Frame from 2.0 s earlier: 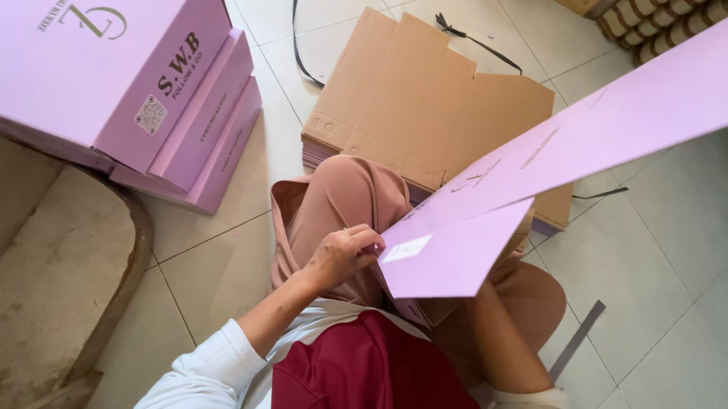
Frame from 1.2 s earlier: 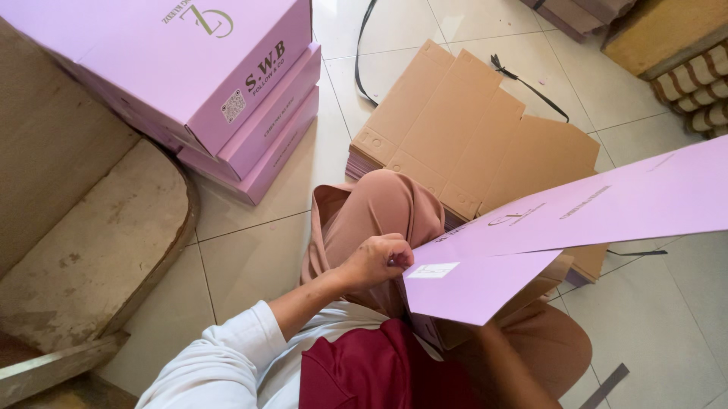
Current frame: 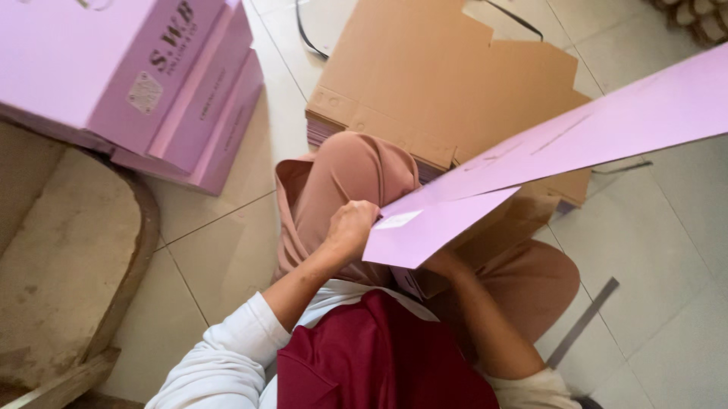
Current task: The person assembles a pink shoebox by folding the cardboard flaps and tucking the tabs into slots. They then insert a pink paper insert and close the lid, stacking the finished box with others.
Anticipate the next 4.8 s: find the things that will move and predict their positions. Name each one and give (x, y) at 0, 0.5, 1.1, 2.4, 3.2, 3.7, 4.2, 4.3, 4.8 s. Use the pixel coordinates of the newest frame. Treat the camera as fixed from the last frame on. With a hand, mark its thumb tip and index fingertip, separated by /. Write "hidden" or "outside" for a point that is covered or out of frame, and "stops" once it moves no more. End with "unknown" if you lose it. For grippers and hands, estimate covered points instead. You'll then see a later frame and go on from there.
partly folded pink cardboard shoebox: (478, 210) (488, 218) (493, 225) (500, 231) (421, 156) (398, 161) (395, 170) (396, 173) (406, 183)
left hand: (373, 220)/(375, 220) (389, 238)/(386, 236) (398, 247)/(393, 245) (415, 257)/(406, 254) (323, 160)/(316, 159) (287, 163)/(276, 173) (288, 166)/(280, 174) (289, 170)/(282, 179) (298, 181)/(303, 188)
right hand: (397, 232)/(398, 219) (409, 249)/(407, 237) (424, 264)/(416, 256) (423, 269)/(421, 258) (499, 262)/(489, 240) (502, 275)/(498, 275) (493, 303)/(485, 298) (493, 309)/(485, 302) (508, 307)/(507, 307)

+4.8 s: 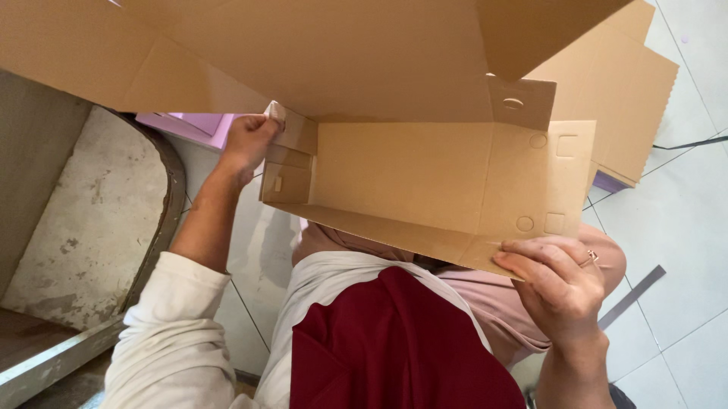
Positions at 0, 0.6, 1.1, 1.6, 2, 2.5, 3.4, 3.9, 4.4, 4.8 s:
partly folded pink cardboard shoebox: (398, 110) (421, 103) (443, 101) (440, 89) (443, 93) (443, 96) (450, 97) (452, 90) (456, 84) (460, 82)
left hand: (282, 113)/(289, 123) (302, 118)/(303, 125) (339, 110)/(328, 138) (331, 118)/(326, 141) (335, 131)/(330, 143) (345, 136)/(342, 141) (348, 143)/(343, 151) (347, 137)/(342, 116) (341, 141)/(333, 136) (344, 144)/(336, 128)
right hand: (508, 256)/(505, 254) (586, 237)/(558, 214) (352, 132)/(347, 133) (353, 125)/(350, 128) (360, 132)/(356, 133) (361, 139)/(354, 139) (359, 142)/(357, 144) (360, 146)/(353, 154) stops

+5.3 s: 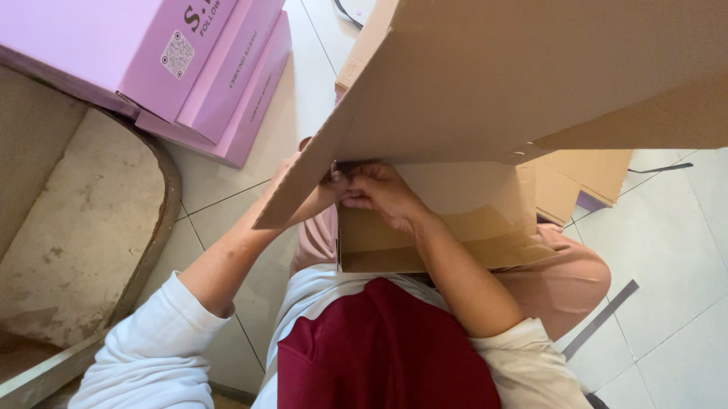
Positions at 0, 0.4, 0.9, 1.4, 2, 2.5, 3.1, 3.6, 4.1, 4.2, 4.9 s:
partly folded pink cardboard shoebox: (449, 127) (448, 116) (453, 102) (446, 79) (445, 83) (482, 111) (568, 65) (590, 78) (565, 75) (556, 74) (550, 75)
left hand: (340, 175)/(334, 160) (333, 169)/(326, 171) (342, 167)/(331, 163) (311, 130)/(322, 109) (346, 68)/(346, 71) (362, 25)/(365, 20) outside (461, 113)/(493, 93) (487, 112)/(485, 99) (487, 101)/(486, 91) (482, 94)/(483, 87)
right hand: (349, 179)/(343, 181) (337, 187)/(333, 177) (331, 168)/(336, 154) (333, 160)/(335, 154) (371, 152)/(367, 141) (611, 151)/(590, 143) (659, 95)/(657, 103) (598, 112)/(610, 112) (552, 157)/(560, 160) (523, 166)/(537, 153) (474, 171)/(476, 129)

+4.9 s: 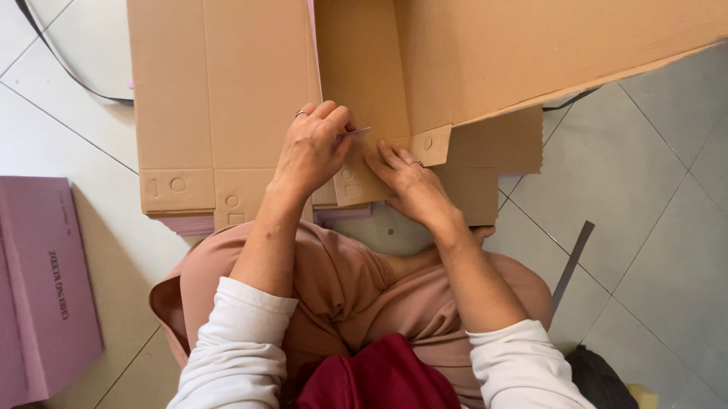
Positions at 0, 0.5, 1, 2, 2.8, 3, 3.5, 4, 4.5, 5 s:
left hand: (351, 134)/(346, 129) (367, 160)/(348, 117) (351, 151)/(343, 130) (334, 156)/(333, 121) (332, 166)/(335, 131) (332, 165)/(353, 120) (337, 158)/(361, 136) (338, 159)/(345, 158) (339, 167)/(346, 170) (354, 149)/(356, 127)
right hand: (389, 204)/(369, 159) (401, 156)/(405, 146) (464, 136)/(466, 104) (445, 127)/(471, 122) (454, 129)/(481, 121) (425, 157)/(443, 128) (431, 138)/(449, 133) (426, 136)/(444, 131) (422, 130)/(439, 128) (407, 131)/(421, 121)

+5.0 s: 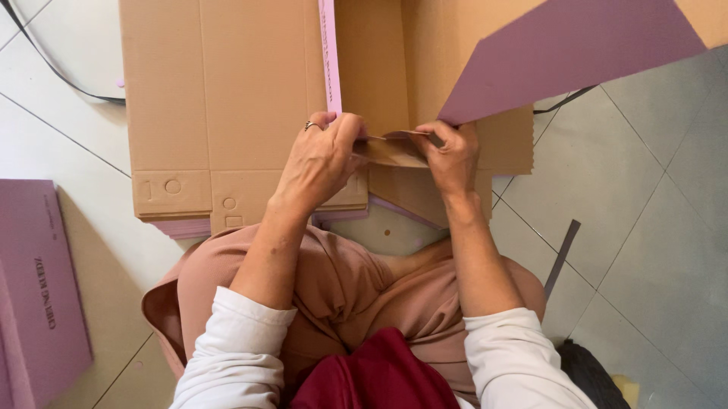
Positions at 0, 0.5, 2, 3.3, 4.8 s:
partly folded pink cardboard shoebox: (423, 62) (416, 58) (405, 66) (394, 39) (411, 51)
left hand: (357, 154)/(360, 133) (356, 142)/(347, 136) (358, 130)/(343, 128) (373, 119)/(361, 122) (355, 142)/(359, 139)
right hand: (407, 136)/(421, 127) (422, 136)/(420, 125) (437, 128)/(466, 116) (375, 159)/(389, 142) (376, 143)/(371, 141)

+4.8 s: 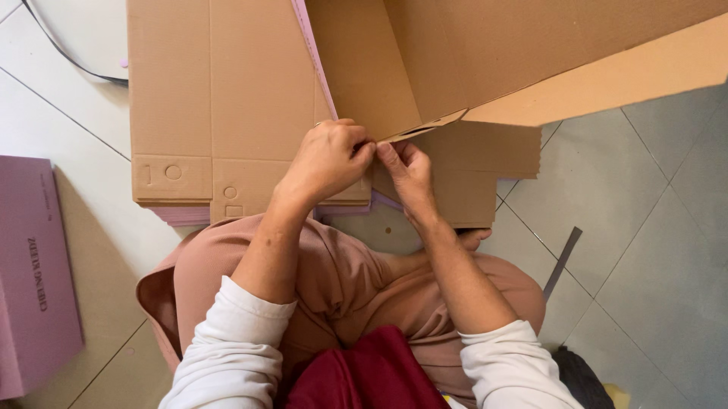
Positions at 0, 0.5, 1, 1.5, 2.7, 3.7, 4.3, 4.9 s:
partly folded pink cardboard shoebox: (427, 57) (429, 56) (428, 56) (427, 59) (420, 74) (417, 83) stops
right hand: (385, 148)/(379, 144) (387, 148)/(380, 151) (384, 154)/(379, 153) (389, 167)/(386, 169) (385, 164)/(382, 165) (375, 166)/(372, 167) stops

